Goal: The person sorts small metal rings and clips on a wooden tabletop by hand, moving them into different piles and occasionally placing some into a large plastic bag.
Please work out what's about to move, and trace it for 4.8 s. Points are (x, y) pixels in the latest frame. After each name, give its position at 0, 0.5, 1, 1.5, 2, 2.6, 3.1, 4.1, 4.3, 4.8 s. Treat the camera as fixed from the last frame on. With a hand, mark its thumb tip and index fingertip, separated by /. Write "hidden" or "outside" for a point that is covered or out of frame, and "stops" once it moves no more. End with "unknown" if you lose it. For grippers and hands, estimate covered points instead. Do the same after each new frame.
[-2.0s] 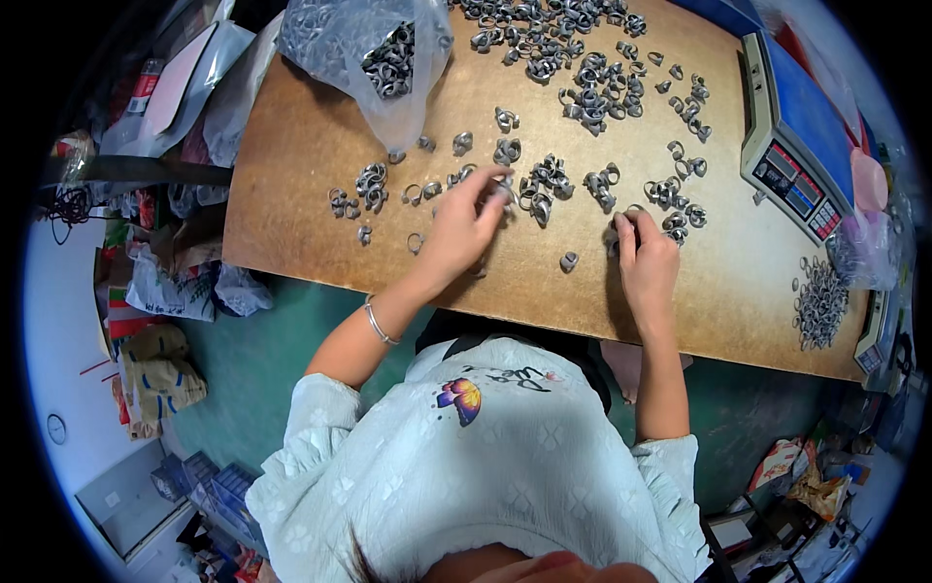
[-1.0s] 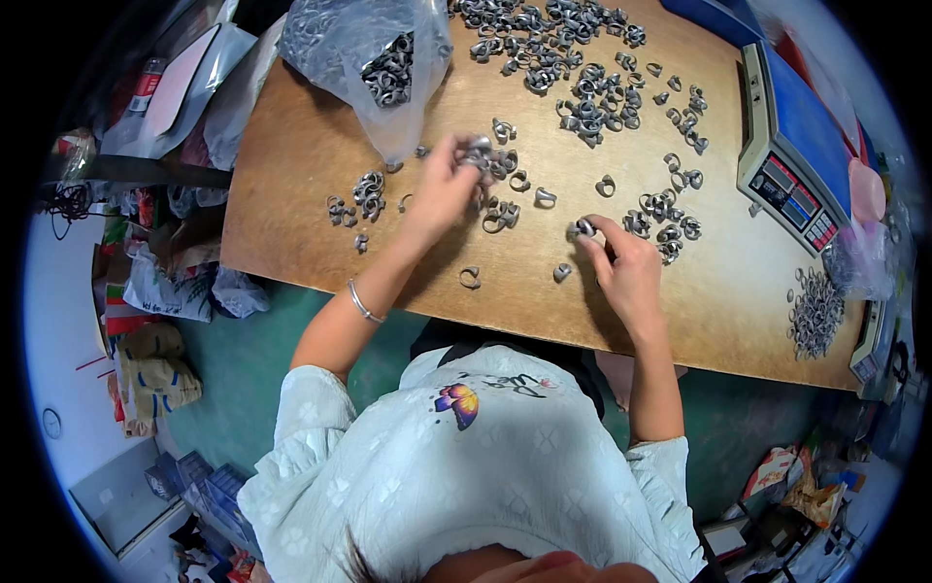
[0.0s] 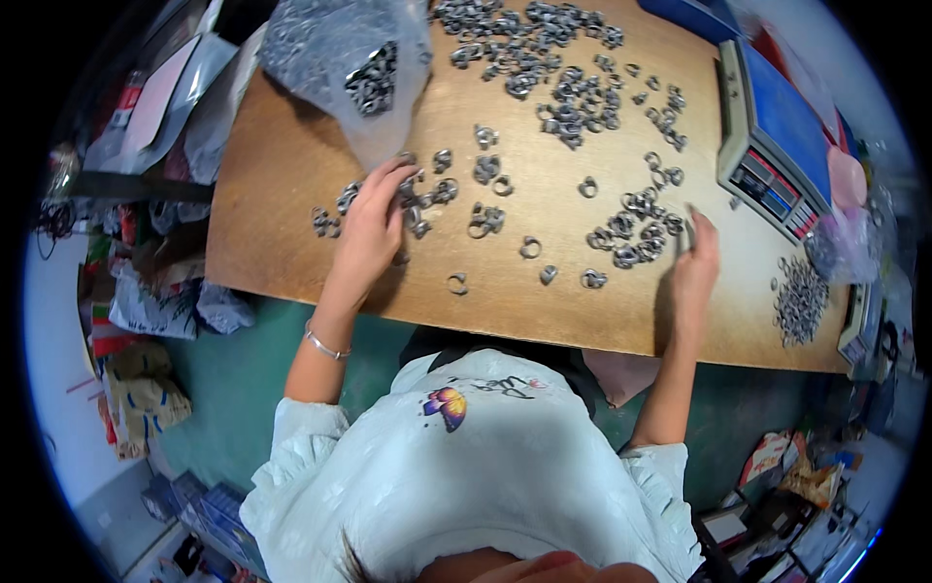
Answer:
handful of metal rings: hidden hidden hidden hidden hidden (595, 243) (570, 249) (595, 246) (578, 290) (519, 347)
loose pile of metal rings: (638, 230) (595, 248) (626, 240) (626, 238) (608, 229) (525, 241) (500, 255) stops
left hand: (396, 201)/(413, 170) (541, 291)/(570, 249) (584, 243)/(605, 205) (619, 205)/(633, 182) (576, 271)/(609, 240) (510, 304)/(520, 256) (509, 277)/(497, 228) (508, 364)/(524, 361) (528, 298)/(565, 311) (526, 316)/(544, 328)
right hand: (687, 247)/(685, 208) (627, 247)/(617, 212) (654, 219)/(651, 196) (775, 277)/(787, 274) (667, 225)/(672, 202) (569, 255)/(595, 190) (559, 283)/(562, 242) (573, 263)/(581, 233) (560, 291)/(565, 277) (520, 379)/(512, 367)

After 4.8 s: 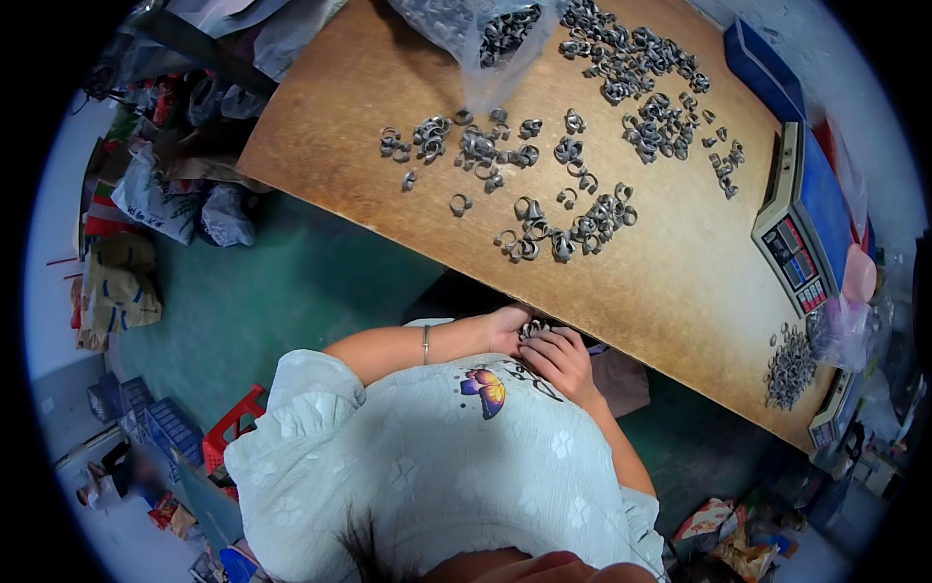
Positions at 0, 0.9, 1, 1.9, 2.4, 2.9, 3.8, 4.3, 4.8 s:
large clear plastic bag of rings: (484, 29) (484, 29) (484, 29) (484, 29) (484, 29) (484, 29) outside (493, 17) (493, 17)
handful of metal rings: (536, 331) (545, 293) (549, 288) (551, 277) (557, 269) (511, 103) hidden hidden hidden
loose pile of metal rings: (575, 227) (575, 227) (575, 227) (575, 227) (575, 227) (575, 227) (575, 227) (570, 226) (594, 235)
left hand: (546, 305)/(561, 321) (538, 259)/(582, 259) (540, 255)/(592, 257) (530, 241)/(586, 216) (546, 232)/(582, 235) (495, 73)/(524, 67) outside (482, 188)/(488, 139) (539, 261)/(570, 235)
right hand: (533, 361)/(530, 346) (568, 297)/(573, 279) (591, 289)/(583, 272) (600, 282)/(605, 243) (594, 265)/(595, 230) (558, 136)/(582, 104) (571, 83)/(569, 59) (577, 242)/(594, 180) (631, 223)/(638, 208)

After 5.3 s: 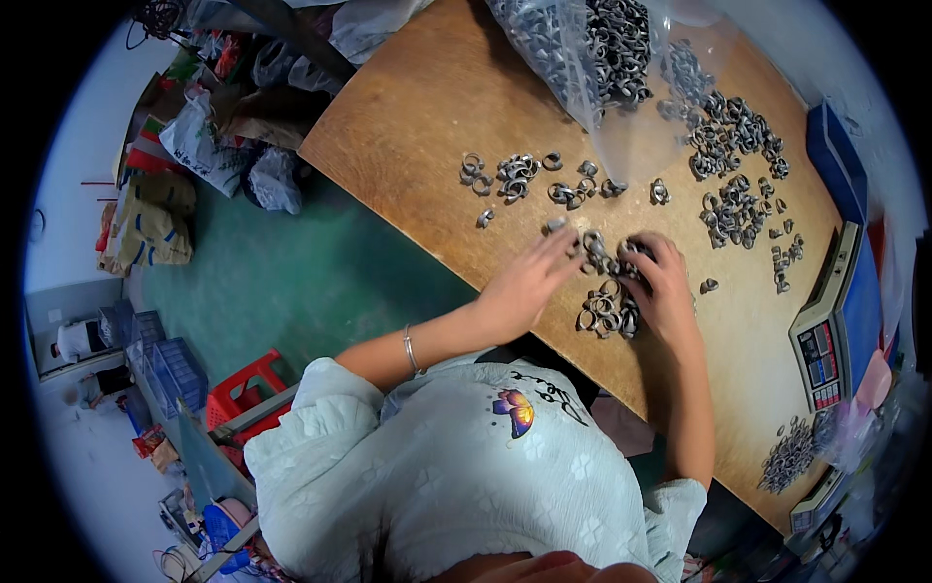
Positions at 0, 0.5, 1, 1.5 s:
small bunch of metal rings: (572, 191) (568, 219) (610, 273) (620, 286)
loose pile of metal rings: (615, 289) (612, 301) (622, 301) (645, 317)
small cluster of metal rings: (505, 175) (505, 179) (520, 176) (563, 230)
left hand: (549, 279)/(579, 250) (498, 200)/(499, 173) (525, 206)/(538, 167) (543, 222)/(566, 213)
right hand: (623, 283)/(626, 257) (579, 228)/(574, 207) (596, 294)/(610, 242) (649, 346)/(677, 316)

